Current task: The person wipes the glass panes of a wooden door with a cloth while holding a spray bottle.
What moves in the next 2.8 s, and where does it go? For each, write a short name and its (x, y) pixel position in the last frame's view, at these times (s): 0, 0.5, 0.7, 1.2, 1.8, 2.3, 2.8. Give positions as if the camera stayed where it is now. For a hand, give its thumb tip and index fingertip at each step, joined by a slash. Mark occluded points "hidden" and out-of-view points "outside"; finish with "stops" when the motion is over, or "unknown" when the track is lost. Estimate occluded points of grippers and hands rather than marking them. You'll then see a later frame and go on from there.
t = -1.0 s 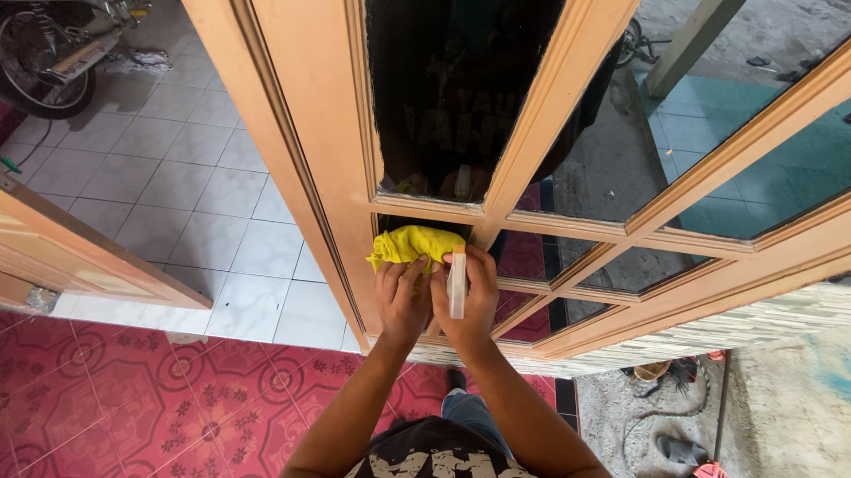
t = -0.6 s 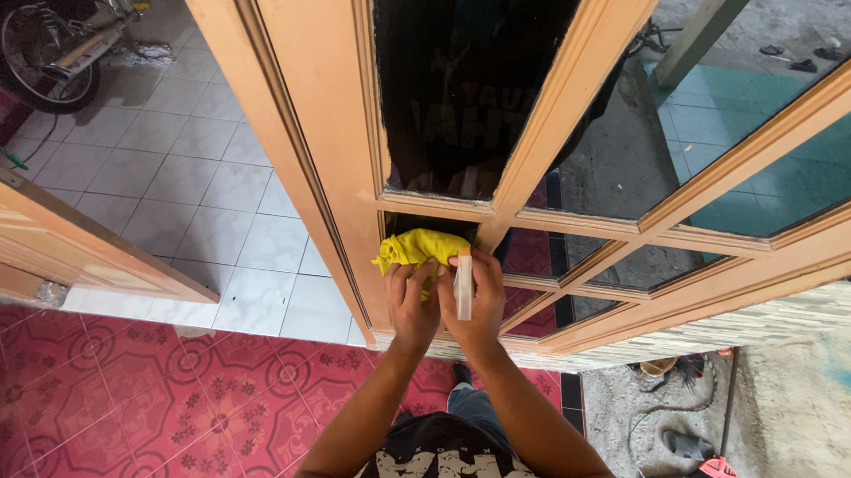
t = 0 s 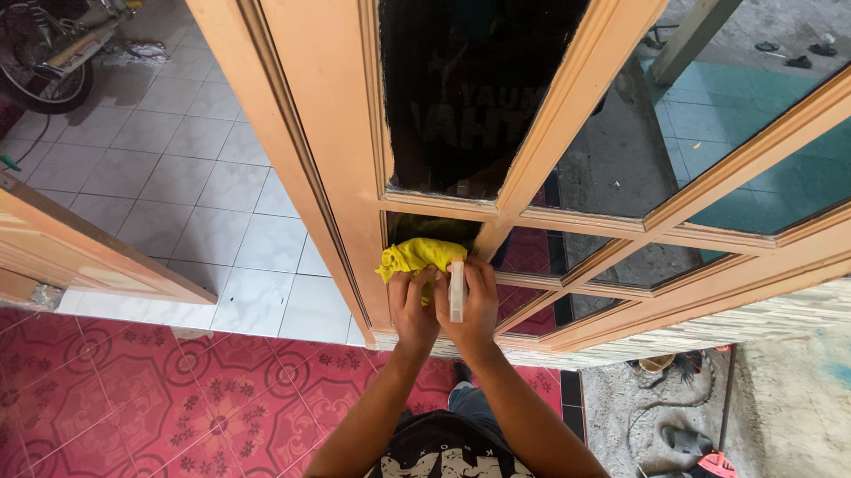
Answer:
yellow cloth: (420, 258) (425, 257) (432, 247) (428, 252) (438, 242) (447, 264) (462, 276)
clear spray bottle: (456, 292) (463, 288) (472, 288) (463, 287) (475, 289) (537, 316) (605, 296)
left hand: (438, 281)/(430, 266) (444, 281)/(438, 264) (452, 278)/(446, 261) (449, 283)/(436, 262) (452, 273)/(443, 253) (471, 280)/(454, 259) (475, 286)/(462, 269)
right hand: (441, 276)/(453, 264) (449, 273)/(461, 262) (455, 272)/(468, 261) (451, 273)/(462, 259) (458, 274)/(472, 257) (524, 288)/(529, 285) (603, 267)/(600, 265)

